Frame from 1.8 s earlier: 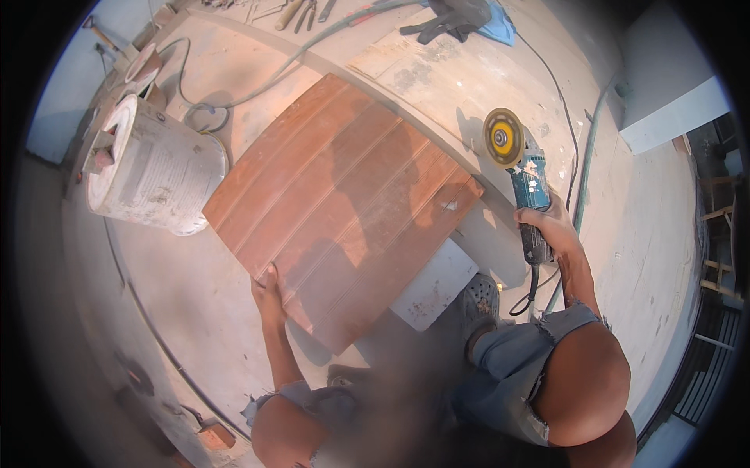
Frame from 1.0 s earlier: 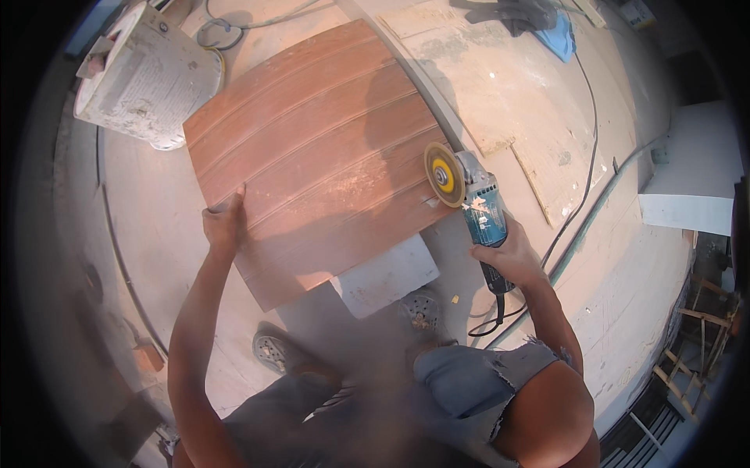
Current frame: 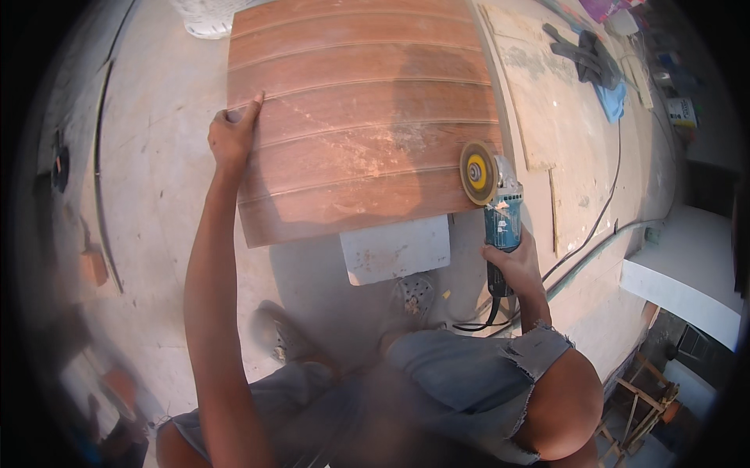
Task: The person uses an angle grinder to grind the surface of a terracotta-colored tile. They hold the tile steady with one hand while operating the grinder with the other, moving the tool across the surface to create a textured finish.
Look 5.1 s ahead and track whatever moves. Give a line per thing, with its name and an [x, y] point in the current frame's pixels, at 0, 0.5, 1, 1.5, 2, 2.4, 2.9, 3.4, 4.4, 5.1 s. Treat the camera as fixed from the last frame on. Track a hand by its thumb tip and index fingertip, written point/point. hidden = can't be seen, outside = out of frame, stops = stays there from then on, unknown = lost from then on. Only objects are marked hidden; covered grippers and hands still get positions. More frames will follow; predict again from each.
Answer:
teal angle grinder with yellow disc: [500, 218] [502, 216] [502, 215] [503, 214] [504, 213] [505, 210] [503, 210] [502, 204] [502, 194] [505, 198]
large terracotta wood-pattern tile: [366, 117] [367, 114] [367, 111] [367, 109] [367, 108] [368, 108] [366, 108] [368, 106] stops
right hand: [485, 249]/[494, 231] [485, 248]/[495, 230] [486, 247]/[495, 230] [486, 248]/[496, 230] [488, 246]/[497, 230] [489, 242]/[496, 229] [486, 240]/[494, 225] [485, 235]/[493, 219] [488, 225]/[495, 212] [489, 228]/[496, 214]

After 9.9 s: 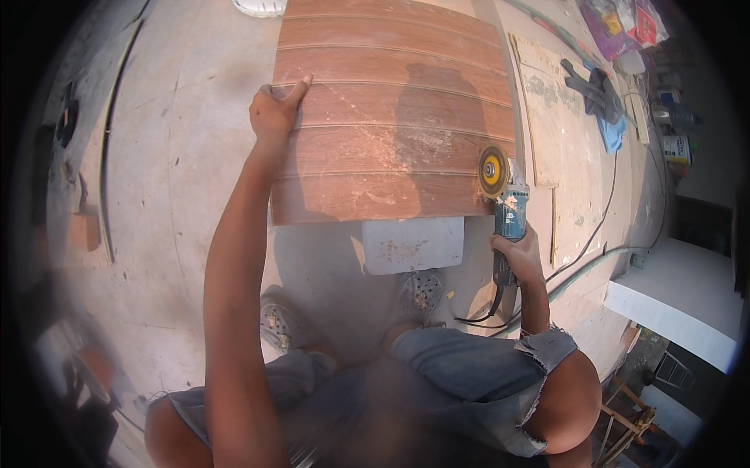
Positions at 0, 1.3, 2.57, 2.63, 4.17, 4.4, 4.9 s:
teal angle grinder with yellow disc: [509, 212] [507, 212] [507, 215] [507, 215] [505, 215] [506, 212] [529, 230]
right hand: [494, 238]/[501, 228] [494, 238]/[500, 229] [492, 242]/[499, 232] [492, 242]/[499, 232] [491, 245]/[497, 230] [491, 241]/[497, 226] [509, 257]/[517, 244]

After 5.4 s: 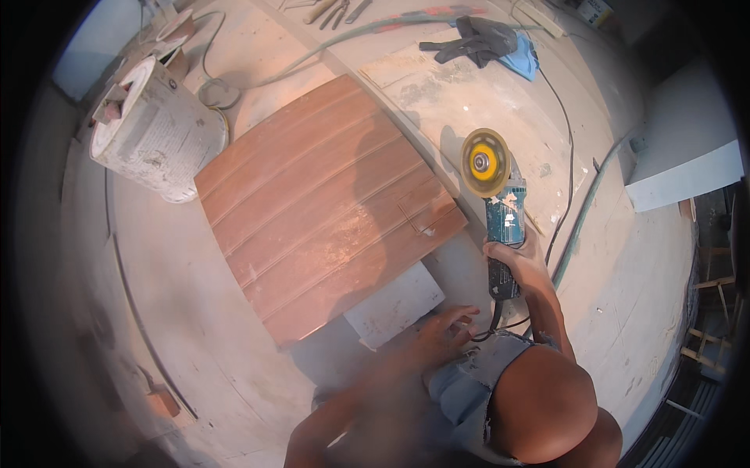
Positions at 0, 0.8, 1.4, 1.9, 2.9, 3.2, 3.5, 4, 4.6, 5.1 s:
teal angle grinder with yellow disc: [503, 211] [476, 209] [478, 209] [509, 143] [512, 122] [517, 132] stops
small rectangular tile offcut: hidden hidden hidden hidden hidden hidden [418, 232] [421, 236] [443, 224] [413, 268]
left hand: [476, 331]/[477, 312] [488, 296]/[483, 298] [497, 284]/[483, 264] [481, 278]/[469, 239] [262, 285]/[269, 305] [255, 284]/[264, 306] [247, 291]/[259, 313] [248, 290]/[256, 312] [245, 293]/[253, 315] [273, 311]/[250, 308]
right hand: [490, 246]/[493, 233] [464, 239]/[471, 225] [467, 243]/[466, 226] [501, 171]/[511, 153] [512, 147]/[528, 135] [454, 219]/[460, 219] [443, 229]/[441, 236] [428, 223]/[426, 224] [452, 216]/[455, 212] [412, 269]/[405, 263]

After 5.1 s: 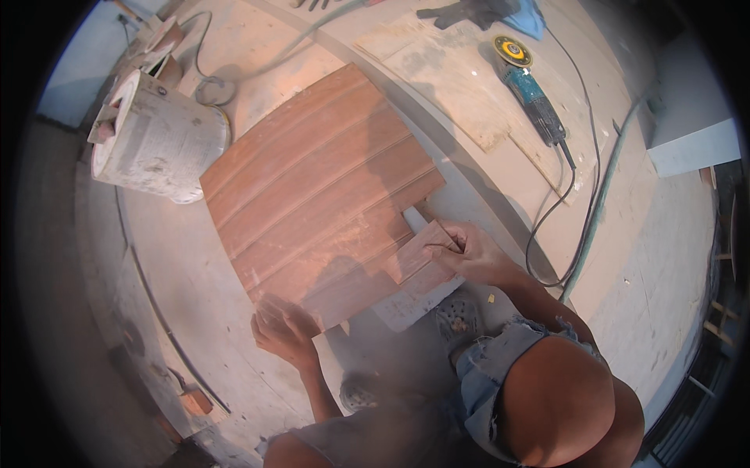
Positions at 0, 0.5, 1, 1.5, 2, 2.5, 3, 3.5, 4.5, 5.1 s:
large terracotta wood-pattern tile: [326, 199] [319, 215] [319, 215] [319, 215] [331, 207] [331, 208] [330, 207] [330, 199] [337, 196] [330, 197]
small rectangular tile offcut: [427, 249] [385, 291] [386, 295] [398, 305] [500, 269] [492, 240] [478, 236] stops
left hand: [285, 310]/[262, 309] [369, 312]/[363, 297] [372, 324]/[357, 308] [369, 326]/[341, 297] [278, 324]/[259, 319] [265, 308]/[255, 310] [262, 308]/[266, 313] [268, 306]/[272, 309] stops
right hand: [428, 251]/[420, 246] [399, 286]/[397, 277] [402, 285]/[396, 275] [414, 291]/[413, 277] [512, 272]/[511, 267] [492, 244]/[491, 262] [463, 214]/[470, 203] [421, 258]/[425, 252] [425, 252]/[428, 250] [403, 219]/[407, 217]

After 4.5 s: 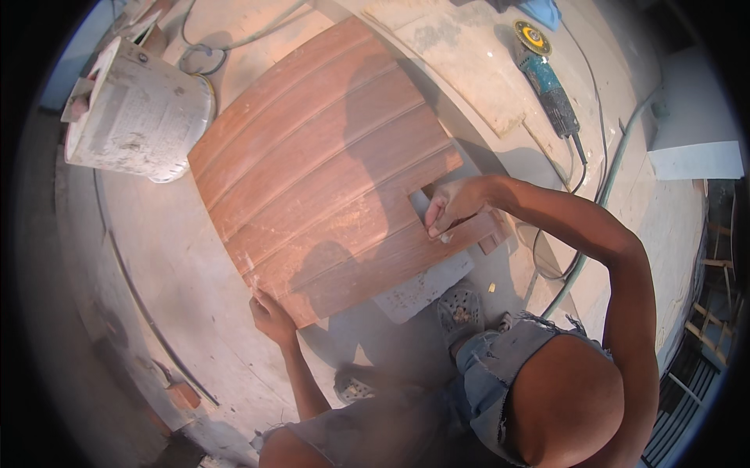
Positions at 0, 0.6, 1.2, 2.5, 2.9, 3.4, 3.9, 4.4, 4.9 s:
large terracotta wood-pattern tile: [332, 173] [324, 174] [317, 165] [318, 170] [316, 171] [317, 179] [319, 178] [319, 182] [327, 175]
right hand: [432, 238]/[433, 236] [411, 203]/[413, 200] [403, 207]/[404, 195] [408, 211]/[408, 196] [408, 210]/[408, 198] [407, 209]/[409, 201] [441, 195]/[440, 185] [465, 215]/[460, 216] [476, 193]/[471, 190]

